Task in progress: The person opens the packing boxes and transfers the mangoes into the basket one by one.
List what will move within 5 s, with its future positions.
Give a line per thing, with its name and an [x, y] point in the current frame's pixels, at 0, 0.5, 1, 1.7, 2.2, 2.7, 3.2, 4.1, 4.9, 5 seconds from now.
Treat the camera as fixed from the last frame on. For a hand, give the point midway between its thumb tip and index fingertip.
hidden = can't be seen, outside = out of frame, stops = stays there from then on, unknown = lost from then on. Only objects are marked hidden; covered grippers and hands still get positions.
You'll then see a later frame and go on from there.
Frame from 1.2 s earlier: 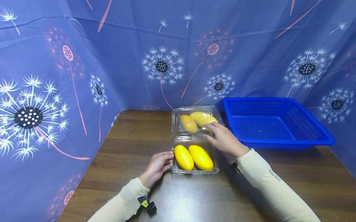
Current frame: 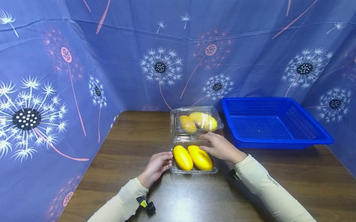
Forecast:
right hand: [203, 144] [200, 149] [198, 154] [196, 158] [196, 157] [196, 156] [195, 156] [196, 153] [197, 151] [197, 150]

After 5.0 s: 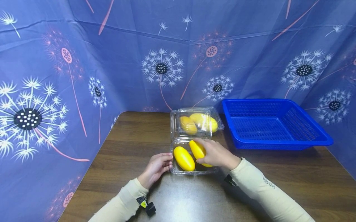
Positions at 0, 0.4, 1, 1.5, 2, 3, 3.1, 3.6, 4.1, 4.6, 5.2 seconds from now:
yellow mango: [200, 154] [201, 152] [202, 149] [206, 143] [207, 139] [211, 134] [212, 134] [215, 132] [218, 129] [220, 127] [226, 120]
right hand: [198, 151] [199, 150] [201, 147] [204, 140] [205, 136] [210, 132] [211, 131] [214, 129] [216, 125] [218, 123] [224, 117]

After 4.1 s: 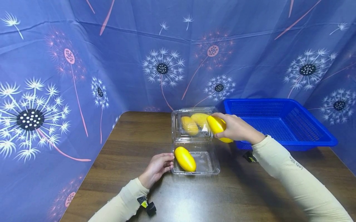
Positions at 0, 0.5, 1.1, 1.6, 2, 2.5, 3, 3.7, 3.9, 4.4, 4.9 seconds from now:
yellow mango: [219, 129] [222, 127] [227, 120] [231, 117] [234, 115] [237, 114] [240, 112] [241, 111] [241, 111] stops
right hand: [217, 126] [219, 123] [225, 118] [229, 114] [232, 111] [235, 110] [239, 109] [239, 107] [240, 107] [240, 109] [240, 110]

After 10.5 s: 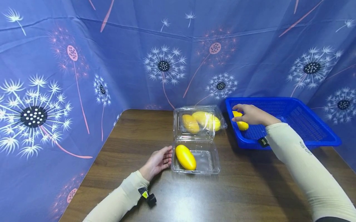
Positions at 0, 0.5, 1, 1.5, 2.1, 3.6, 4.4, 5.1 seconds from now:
right hand: [236, 115] [226, 122] [211, 133] [201, 142] [196, 148] [189, 158] stops

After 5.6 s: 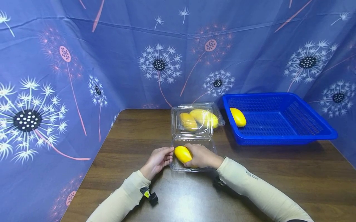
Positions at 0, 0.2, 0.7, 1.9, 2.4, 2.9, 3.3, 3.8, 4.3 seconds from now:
yellow mango: [185, 156] [186, 156] [186, 157] [190, 153] [195, 148] [200, 144] [203, 140] [204, 137] [206, 135]
right hand: [187, 158] [188, 158] [188, 158] [192, 154] [197, 147] [202, 144] [205, 140] [207, 136] [208, 133]

